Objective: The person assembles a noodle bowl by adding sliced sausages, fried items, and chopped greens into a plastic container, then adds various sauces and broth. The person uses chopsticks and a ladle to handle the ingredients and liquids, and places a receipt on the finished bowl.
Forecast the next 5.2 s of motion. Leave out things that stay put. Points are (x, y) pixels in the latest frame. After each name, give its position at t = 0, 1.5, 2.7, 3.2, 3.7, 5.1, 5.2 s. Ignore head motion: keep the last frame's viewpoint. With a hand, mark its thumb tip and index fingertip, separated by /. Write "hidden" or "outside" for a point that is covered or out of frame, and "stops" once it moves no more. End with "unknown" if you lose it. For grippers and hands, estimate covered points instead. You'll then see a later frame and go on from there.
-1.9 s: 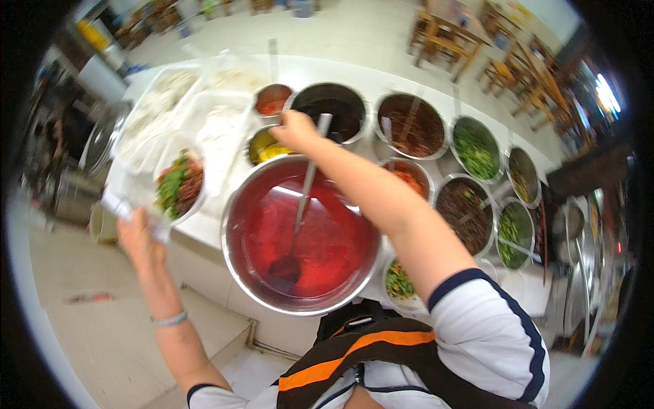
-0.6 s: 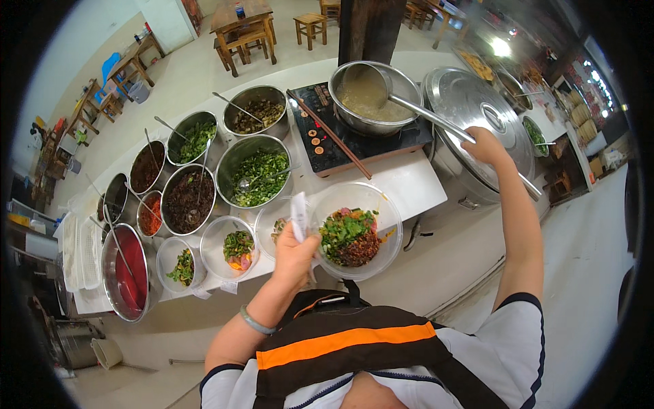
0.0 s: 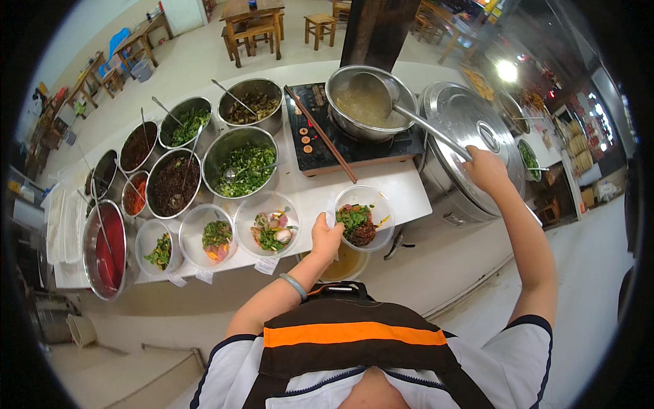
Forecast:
clear plastic bowl of food: (362, 219) (389, 205) stops
white paper receipt: (331, 217) (348, 222) (358, 221) (319, 248) (356, 218) (336, 246) (338, 243)
long-handled steel ladle: (411, 116) (470, 202) (447, 211) (431, 218) (465, 129) (427, 118) (428, 115)
left hand: (342, 225)/(338, 219) (359, 217)/(357, 221) (370, 220)/(369, 224) (330, 239)/(328, 242) (368, 217)/(365, 219) (344, 236)/(342, 238) (348, 233)/(345, 234)
right hand: (466, 165)/(471, 157) (515, 285)/(510, 275) (485, 294)/(491, 276) (481, 300)/(488, 283) (503, 234)/(505, 218) (481, 167)/(474, 167) (487, 172)/(481, 169)

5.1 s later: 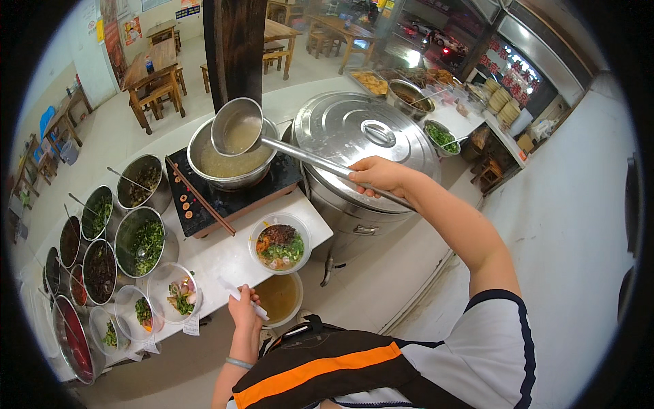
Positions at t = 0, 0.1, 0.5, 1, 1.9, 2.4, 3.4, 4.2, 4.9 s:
white paper receipt: (241, 297) (242, 294) (238, 290) (241, 285) (236, 293) (237, 296) (235, 308) (233, 313) (236, 298)
long-handled steel ladle: (283, 147) (284, 143) (317, 152) (343, 230) (348, 234) (350, 165) (281, 148) (266, 148) (266, 148)
pair of long wooden chopsticks: (200, 197) (200, 197) (200, 197) (200, 197) (200, 197) (200, 197) (200, 197) (200, 197) (235, 189)
left hand: (246, 286)/(245, 287) (247, 282)/(246, 283) (248, 282)/(249, 285) (249, 276)/(250, 279) (244, 285)/(245, 288) (247, 288)/(248, 291) (246, 301)/(245, 304) (243, 304)/(242, 306) (247, 292)/(247, 294)
right hand: (350, 177)/(346, 178) (358, 179)/(357, 177) (414, 209)/(404, 206) (429, 288)/(423, 277) (434, 292)/(430, 274) (426, 247)/(416, 238) (355, 172)/(347, 157) (265, 206)/(247, 207) (255, 201)/(248, 195)

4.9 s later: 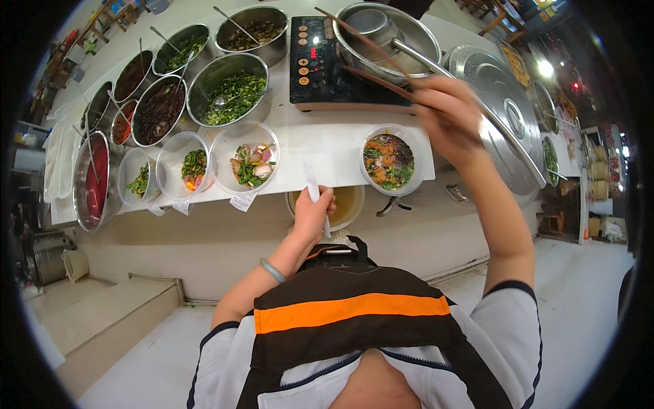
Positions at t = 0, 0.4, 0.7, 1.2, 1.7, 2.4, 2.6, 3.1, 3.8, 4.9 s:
white paper receipt: (314, 191) (350, 162) (353, 158) (351, 159) (343, 164) (336, 169) (316, 187) (270, 213) (283, 210) (365, 144)
pair of long wooden chopsticks: (401, 82) (472, 211) (455, 201) (461, 201) (476, 184) (503, 198) (438, 137) (345, 36) (291, 57) (283, 68)
left hand: (330, 190)/(328, 192) (363, 168)/(358, 169) (365, 167)/(360, 165) (363, 167)/(358, 165) (358, 166)/(354, 164) (346, 178)/(344, 172) (327, 196)/(325, 188) (279, 219)/(280, 211) (289, 227)/(291, 217) (371, 163)/(364, 155)
right hand: (422, 107)/(424, 98) (516, 227)/(515, 218) (470, 212)/(470, 208) (494, 207)/(490, 203) (506, 183)/(499, 179) (561, 235)/(554, 225) (488, 188)/(487, 178) (361, 67)/(357, 55) (299, 92)/(297, 77) (427, 149)/(427, 146)

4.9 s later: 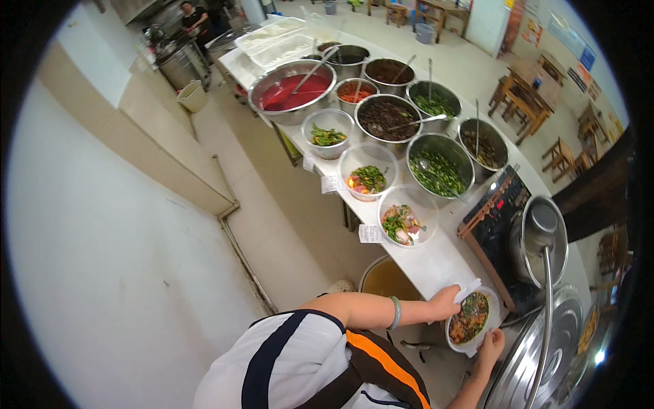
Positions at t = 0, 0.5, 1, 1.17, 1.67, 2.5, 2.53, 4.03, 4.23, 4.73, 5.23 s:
clear plastic bowl of food: (471, 319) (423, 258) (243, 128) (221, 112) (202, 87) (214, 56) (215, 54) (248, 38) stops
white paper receipt: (467, 290) (393, 227) (220, 121) (201, 110) (186, 93) (206, 57) (207, 55) (250, 37) (239, 40) (224, 70) (229, 66)
left hand: (457, 304)/(459, 296) (397, 251)/(397, 242) (225, 130)/(228, 128) (205, 119)/(206, 118) (190, 94)/(189, 95) (207, 60)/(206, 60) (207, 58)/(207, 58) (247, 40)/(249, 41) (238, 41)/(241, 42) (225, 68)/(227, 68) (230, 66)/(230, 66)
right hand: (489, 333)/(490, 331) (472, 268)/(473, 268) (277, 122)/(280, 120) (247, 103)/(249, 102) (218, 80)/(220, 80) (226, 56)/(228, 55) (226, 54)/(228, 53) (258, 36)/(261, 36) (250, 36)/(253, 35) (236, 45)/(237, 50) (246, 46)/(240, 49)

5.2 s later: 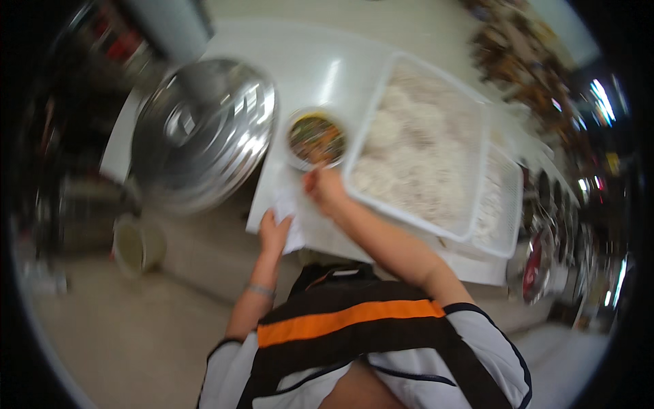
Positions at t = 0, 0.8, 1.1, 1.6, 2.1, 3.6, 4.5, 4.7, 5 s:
clear plastic bowl of food: (316, 139) (316, 141) (313, 148) stops
white paper receipt: (287, 220) (304, 199) (306, 197) (299, 202) (294, 209) stops
left hand: (289, 219)/(280, 216) (311, 198)/(298, 196) (311, 196)/(296, 193) (302, 209)/(288, 199) (301, 248)/(290, 230) (313, 242)/(307, 225) (390, 293)/(391, 286) (377, 289)/(377, 283) (331, 263)/(327, 252)
right hand: (319, 160)/(309, 175) (328, 165)/(322, 169) (325, 172)/(320, 178) (326, 181)/(320, 191) (401, 262)/(396, 265) (408, 296)/(403, 303) (443, 311)/(441, 310) (434, 302)/(434, 301) (427, 299)/(426, 297)

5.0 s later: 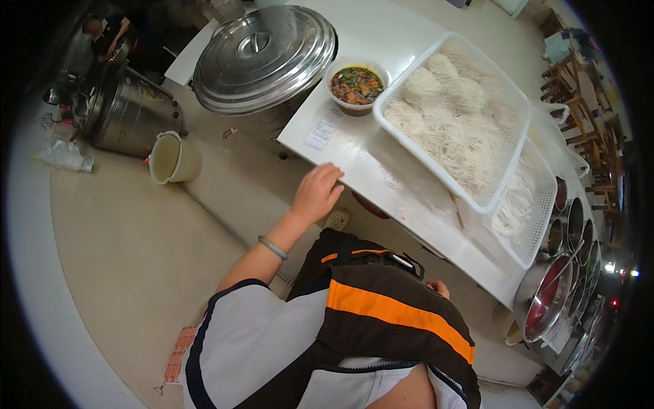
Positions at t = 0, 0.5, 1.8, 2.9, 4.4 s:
left hand: (341, 188)/(341, 175) (328, 159)/(327, 140) (328, 161)/(327, 136) (328, 161)/(334, 137) (338, 173)/(334, 159)
right hand: (429, 285)/(429, 285) (409, 281)/(409, 280) (395, 288)/(394, 286) (398, 285)/(398, 284) (396, 294)/(395, 296)

